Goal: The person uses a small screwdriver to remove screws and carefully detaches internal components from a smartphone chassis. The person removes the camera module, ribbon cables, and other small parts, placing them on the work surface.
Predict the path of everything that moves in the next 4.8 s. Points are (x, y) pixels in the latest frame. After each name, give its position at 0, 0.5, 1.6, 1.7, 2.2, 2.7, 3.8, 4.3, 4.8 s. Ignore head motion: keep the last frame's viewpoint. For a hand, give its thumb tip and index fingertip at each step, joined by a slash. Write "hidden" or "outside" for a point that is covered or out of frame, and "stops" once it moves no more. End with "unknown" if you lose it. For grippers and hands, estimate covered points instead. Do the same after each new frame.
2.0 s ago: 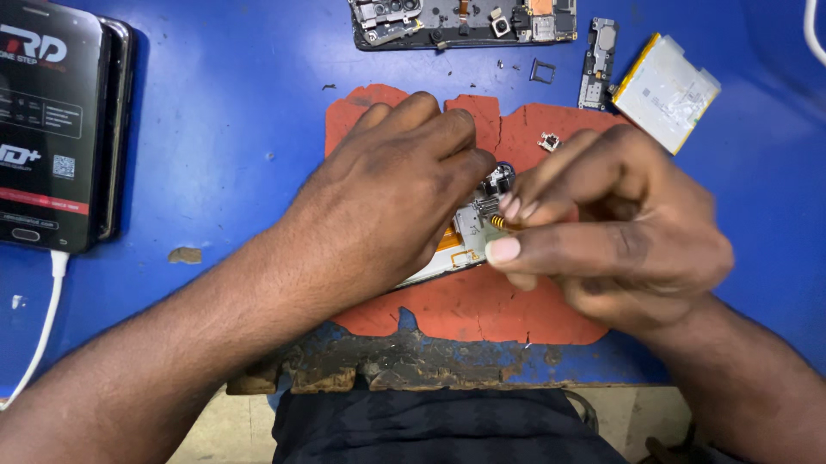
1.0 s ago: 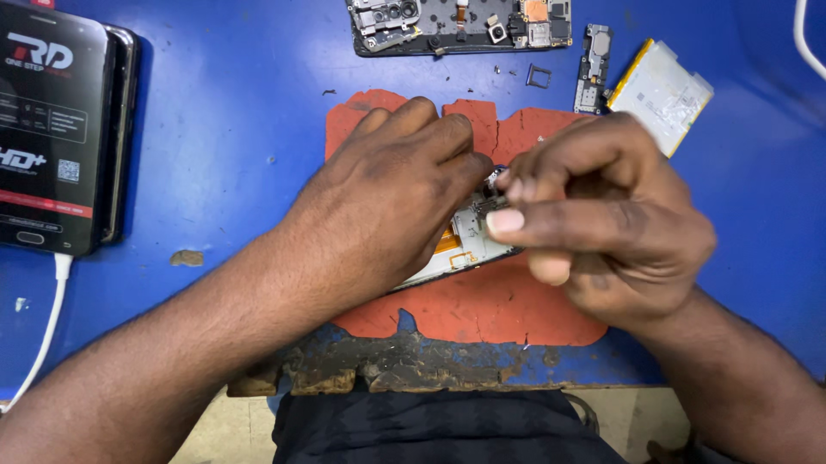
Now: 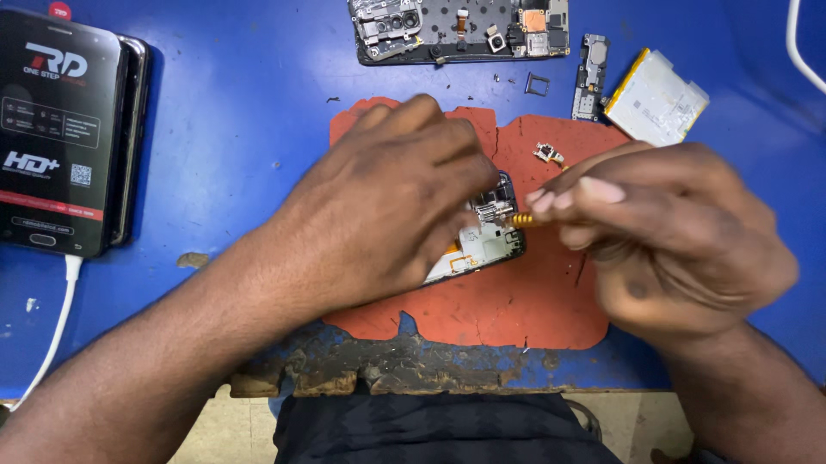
gold precision screwdriver: (532, 219) (686, 162) (679, 165) (683, 166) (663, 157) (646, 150) stops
phone chassis with orange ribbon cables: (454, 247) (436, 245) (436, 245) (436, 245) (461, 246) (473, 230) (482, 277) (477, 283) (478, 284)
left hand: (463, 221)/(481, 188) (428, 141)/(436, 128) (377, 66)/(391, 58) (375, 62)/(382, 58) (476, 212)/(497, 190) (487, 275)/(483, 181) (470, 251)/(483, 166) (467, 255)/(487, 188) (457, 260)/(473, 196)
right hand: (583, 192)/(587, 180) (675, 164)/(734, 131) (668, 158)/(714, 123) (669, 156)/(719, 118) (577, 195)/(564, 171) (653, 129)/(658, 113) (583, 217)/(568, 202) (553, 265)/(527, 226) (560, 243)/(525, 225)

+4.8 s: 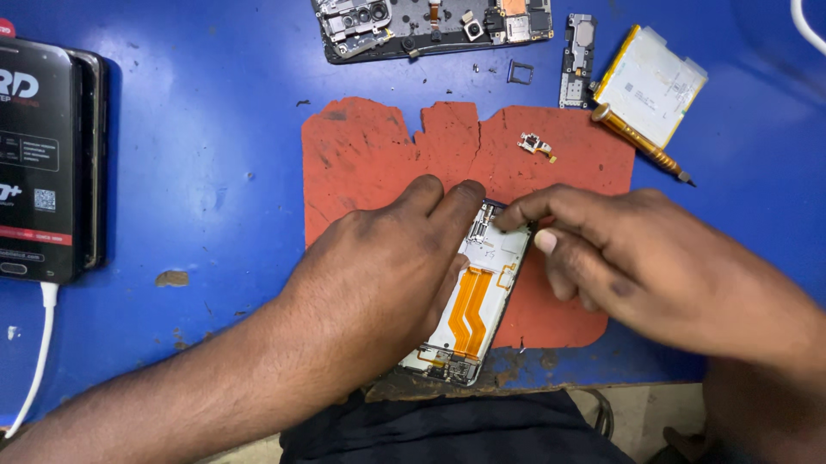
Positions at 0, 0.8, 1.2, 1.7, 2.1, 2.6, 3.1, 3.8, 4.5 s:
left hand: (443, 269)/(457, 200) (454, 267)/(441, 227) (459, 263)/(444, 222) (462, 267)/(445, 222) (463, 265)/(443, 219) (462, 268)/(443, 219) (463, 267)/(444, 216) (451, 260)/(442, 217) (459, 273)/(441, 217)
right hand: (551, 244)/(515, 223) (531, 246)/(520, 229) (526, 250)/(510, 223) (517, 236)/(519, 218) (561, 255)/(529, 217) (528, 308)/(505, 254) (513, 225)/(515, 217) (505, 240)/(507, 233) (492, 248)/(517, 238)

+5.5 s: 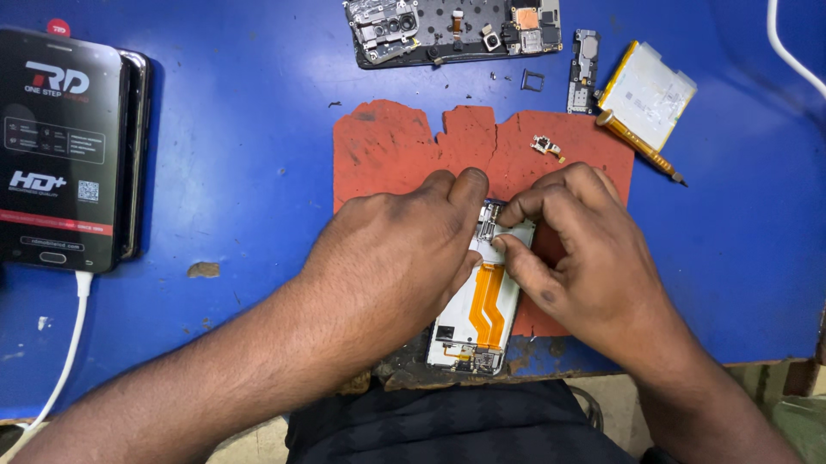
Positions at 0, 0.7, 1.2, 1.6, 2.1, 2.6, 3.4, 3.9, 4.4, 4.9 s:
small metal motor module with flex tab: (488, 227) (493, 229) (496, 243) (521, 159) (501, 149) stops
left hand: (467, 264)/(454, 210) (469, 258)/(456, 209) (467, 254)/(451, 211) (468, 258)/(446, 210) (476, 241)/(460, 213) (468, 229)/(463, 210) (436, 258)/(473, 225) (436, 251)/(462, 238) (437, 254)/(453, 245) (435, 252)/(445, 243)
right hand: (503, 248)/(518, 222) (494, 253)/(516, 204) (511, 255)/(516, 238) (543, 153)/(545, 134) (600, 119)/(594, 99) (505, 260)/(511, 225) (519, 255)/(502, 225) (522, 251)/(503, 226) (507, 264)/(497, 234) (485, 254)/(502, 238)

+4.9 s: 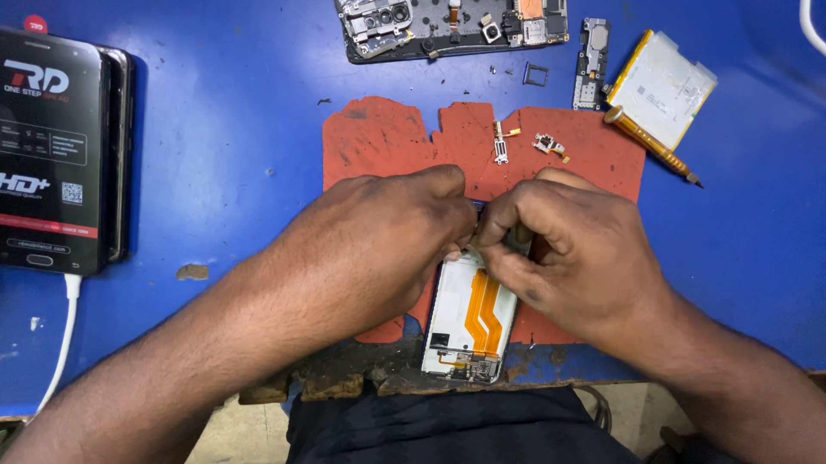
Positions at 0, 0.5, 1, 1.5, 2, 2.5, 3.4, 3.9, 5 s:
gold precision screwdriver: (653, 146) (653, 146) (653, 146) (653, 146) (653, 146) (653, 146) (653, 146) (653, 126) (674, 144)
phone chassis with orange ribbon cables: (476, 293) (476, 293) (475, 294) (476, 291) (476, 290) (479, 290) (486, 280) (485, 279) (480, 234)
small L-shaped metal bracket: hidden (468, 238) (487, 220) (518, 211) (475, 159) (479, 140) stops
left hand: (430, 250)/(441, 240) (424, 239)/(443, 229) (434, 223)/(445, 213) (423, 223)/(436, 213) (439, 217)/(439, 205) (425, 224)/(436, 211) (431, 257)/(450, 245) (427, 273)/(444, 255) (469, 287)/(514, 218)
right hand: (483, 252)/(499, 236) (479, 253)/(491, 218) (504, 237)/(499, 203) (534, 210)/(534, 198) (498, 165)/(495, 153) (616, 124)/(603, 104) (721, 105)/(714, 89) (622, 144)/(640, 115) (644, 175)/(665, 151)

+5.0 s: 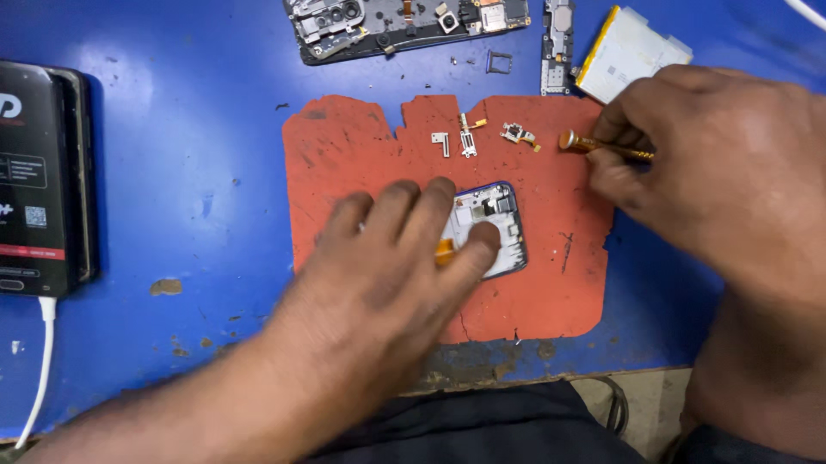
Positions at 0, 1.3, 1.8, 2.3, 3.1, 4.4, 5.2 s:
gold precision screwdriver: (622, 151) (535, 203) (514, 230) (492, 224) (491, 225) (496, 231) (528, 281)
phone chassis with orange ribbon cables: (445, 247) (449, 253) (445, 253) (446, 255) (446, 262) (455, 265) (455, 265)
left hand: (439, 302)/(477, 230) (441, 293)/(456, 244) (437, 286)/(450, 242) (438, 284)/(444, 248) (439, 299)/(454, 235) (435, 251)/(450, 233) (432, 256)/(441, 244)
right hand: (620, 171)/(640, 145) (551, 201)/(561, 167) (500, 294)/(511, 254) (510, 259)/(510, 258) (513, 250)/(500, 248) (563, 190)/(527, 184) (493, 294)/(485, 298)

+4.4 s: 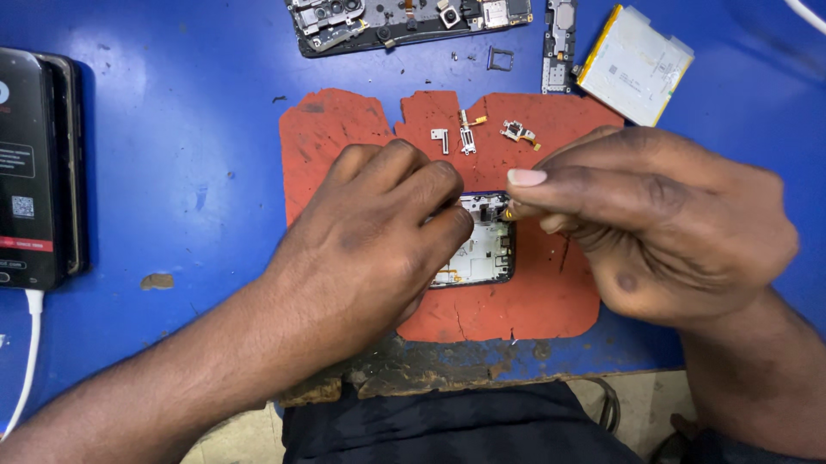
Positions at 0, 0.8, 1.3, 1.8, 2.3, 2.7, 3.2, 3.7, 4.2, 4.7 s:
gold precision screwdriver: (514, 214) (541, 265) hidden hidden hidden (507, 245) (668, 158) (622, 167) (588, 174) (561, 179)
phone chassis with orange ribbon cables: (458, 258) (458, 258) (459, 258) (459, 258) (456, 256) (459, 263) (412, 252) stops
left hand: (438, 244)/(453, 224) (435, 248)/(444, 236) (430, 250)/(442, 234) (434, 250)/(446, 231) (447, 240)/(453, 224) (467, 256)/(464, 230) (356, 133)/(346, 121) (300, 82)/(308, 83) (289, 98)/(310, 78) (413, 209)/(428, 190)
right hand: (570, 182)/(536, 173) (498, 286)/(491, 290) (518, 235)/(508, 252) (525, 232)/(505, 244) (548, 209)/(515, 225) (575, 223)/(567, 240) (645, 158)/(683, 121) (590, 173)/(604, 144) (606, 168)/(624, 133) (546, 216)/(563, 158)

